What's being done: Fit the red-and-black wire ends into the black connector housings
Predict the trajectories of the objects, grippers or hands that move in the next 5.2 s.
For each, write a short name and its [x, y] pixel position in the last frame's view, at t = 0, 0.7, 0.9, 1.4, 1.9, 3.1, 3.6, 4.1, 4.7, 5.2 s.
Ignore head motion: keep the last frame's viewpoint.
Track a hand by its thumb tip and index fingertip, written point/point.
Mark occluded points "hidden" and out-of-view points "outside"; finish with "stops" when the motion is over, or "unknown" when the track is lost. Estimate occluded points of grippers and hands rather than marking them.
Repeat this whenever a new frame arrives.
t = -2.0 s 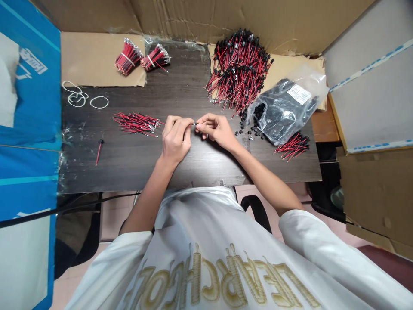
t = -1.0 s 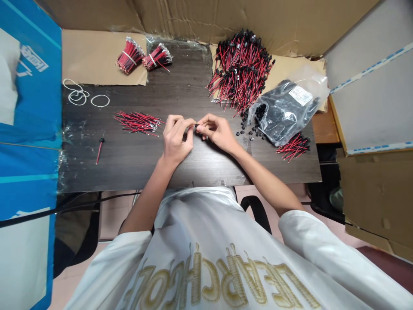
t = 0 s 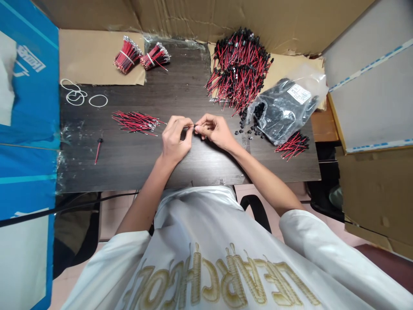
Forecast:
black connector housing with wire: [195, 126] [199, 114] [191, 120] hidden hidden hidden hidden hidden hidden hidden
red wire: [192, 126] [193, 117] [189, 121] hidden hidden hidden hidden hidden hidden hidden
black connector housing: hidden hidden hidden hidden hidden [214, 121] [197, 124] [198, 122] stops
left hand: [191, 128]/[192, 127] [186, 122]/[190, 126] [186, 123]/[190, 126] [184, 122]/[191, 123] [179, 122]/[186, 124] [157, 125]/[160, 115] [150, 125]/[153, 112] [151, 120]/[157, 114] [153, 125]/[158, 115] [157, 120]/[161, 116]
right hand: [191, 129]/[197, 129] [199, 119]/[203, 115] [194, 127]/[192, 119] [247, 86]/[242, 83] [248, 82]/[244, 78] [224, 120]/[216, 121] [201, 125]/[198, 125] [203, 124]/[199, 123] stops

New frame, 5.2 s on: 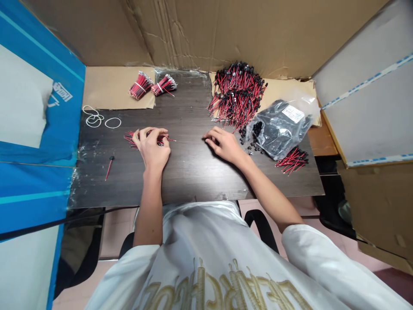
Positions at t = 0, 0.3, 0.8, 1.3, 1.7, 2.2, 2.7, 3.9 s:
left hand: [164, 139]/[168, 135] [168, 139]/[171, 137] [171, 134]/[173, 133] [195, 143]/[197, 137] [198, 146]/[197, 137] [198, 147]/[196, 138] [198, 146]/[197, 138] [196, 145]/[197, 141]
right hand: [208, 140]/[204, 140] [208, 141]/[204, 140] [206, 140]/[202, 135] [199, 145]/[196, 137] stops

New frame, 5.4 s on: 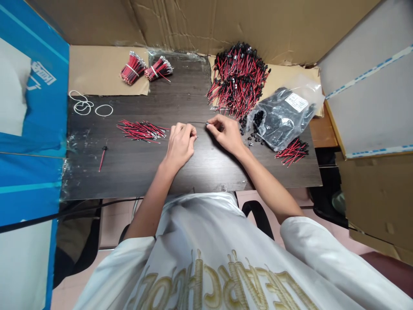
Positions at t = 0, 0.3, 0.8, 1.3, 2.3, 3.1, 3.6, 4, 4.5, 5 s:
black connector housing: [206, 124] [199, 132] [199, 132] [199, 132] [199, 132] [200, 136] [204, 121] [194, 117] hidden hidden
red wire: [196, 136] [195, 134] [196, 133] [196, 133] [196, 132] [197, 136] [196, 124] [189, 123] hidden hidden
black connector housing: hidden hidden hidden hidden hidden hidden hidden hidden [230, 125] [221, 124]
left hand: [193, 137]/[194, 136] [192, 135]/[193, 136] [192, 136]/[195, 137] [192, 135]/[195, 136] [194, 135]/[195, 133] [196, 137]/[197, 140] [187, 129]/[190, 129] [186, 128]/[188, 128] [183, 127]/[186, 128] [167, 131]/[170, 127]
right hand: [205, 124]/[208, 126] [199, 134]/[200, 134] [198, 134]/[199, 135] [199, 135]/[198, 135] [198, 134]/[199, 134] [200, 139]/[200, 140] [203, 125]/[204, 124] [199, 135]/[190, 122] [249, 80]/[245, 86] [238, 119]/[231, 119]

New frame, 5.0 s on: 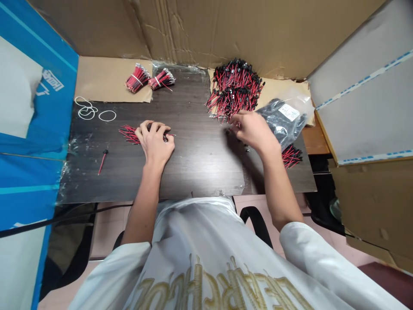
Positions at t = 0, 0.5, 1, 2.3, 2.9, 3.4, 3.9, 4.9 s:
black connector housing: [220, 131] [211, 130] [205, 130] [198, 135] stops
left hand: [168, 136]/[171, 133] [161, 137]/[166, 133] [166, 137]/[170, 135] [185, 136]/[190, 134] [192, 140]/[192, 136] stops
right hand: [236, 126]/[230, 126] [214, 131]/[213, 131] [205, 133]/[205, 132] [201, 138]/[199, 129] [196, 144]/[196, 130] [196, 146]/[196, 131] [196, 146]/[197, 131] [197, 141]/[197, 132]

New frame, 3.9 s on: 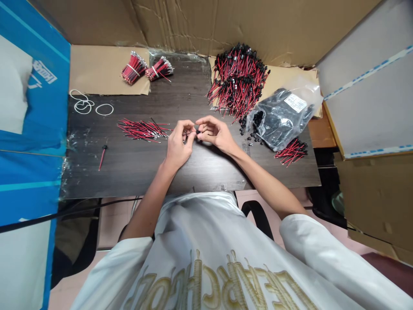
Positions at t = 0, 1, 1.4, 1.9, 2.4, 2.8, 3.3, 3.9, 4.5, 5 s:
black connector housing: [197, 131] [197, 130] [197, 129] [213, 116] [207, 122] [199, 129] stops
black wire: [194, 132] [193, 131] [193, 130] [202, 116] [196, 122] hidden hidden hidden hidden hidden
red wire: hidden hidden hidden hidden [183, 126] [195, 129] stops
left hand: [195, 134]/[194, 129] [193, 133]/[193, 129] [193, 133]/[194, 127] [171, 134]/[173, 123] [181, 129]/[184, 123] [192, 132]/[195, 127] stops
right hand: [196, 141]/[197, 125] [197, 135]/[198, 125] [196, 135]/[196, 126] [209, 118]/[214, 112] [204, 124]/[209, 116] [198, 132]/[200, 122] stops

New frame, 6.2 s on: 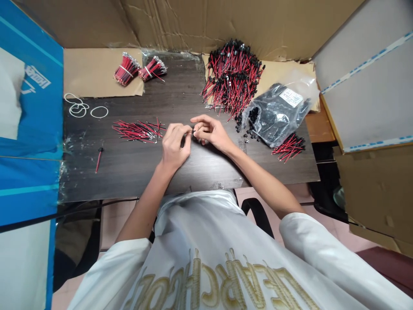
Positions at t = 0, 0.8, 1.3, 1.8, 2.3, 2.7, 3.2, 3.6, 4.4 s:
black connector housing: hidden hidden hidden hidden [209, 120] [201, 123] [199, 124] [198, 126] [198, 128]
left hand: [190, 134]/[192, 133] [183, 129]/[186, 126] [174, 128]/[178, 126] [146, 129]/[147, 122] [151, 127]/[152, 120] [151, 129]/[152, 121] [169, 129]/[171, 129] [171, 132]/[172, 130] [182, 131]/[185, 130]
right hand: [193, 136]/[191, 122] [220, 100]/[215, 101] [248, 103]/[242, 100] [241, 131]/[234, 127] [213, 124]/[201, 115] [203, 127]/[194, 119] [201, 129]/[195, 118] [198, 128]/[199, 115] [195, 134]/[195, 116]

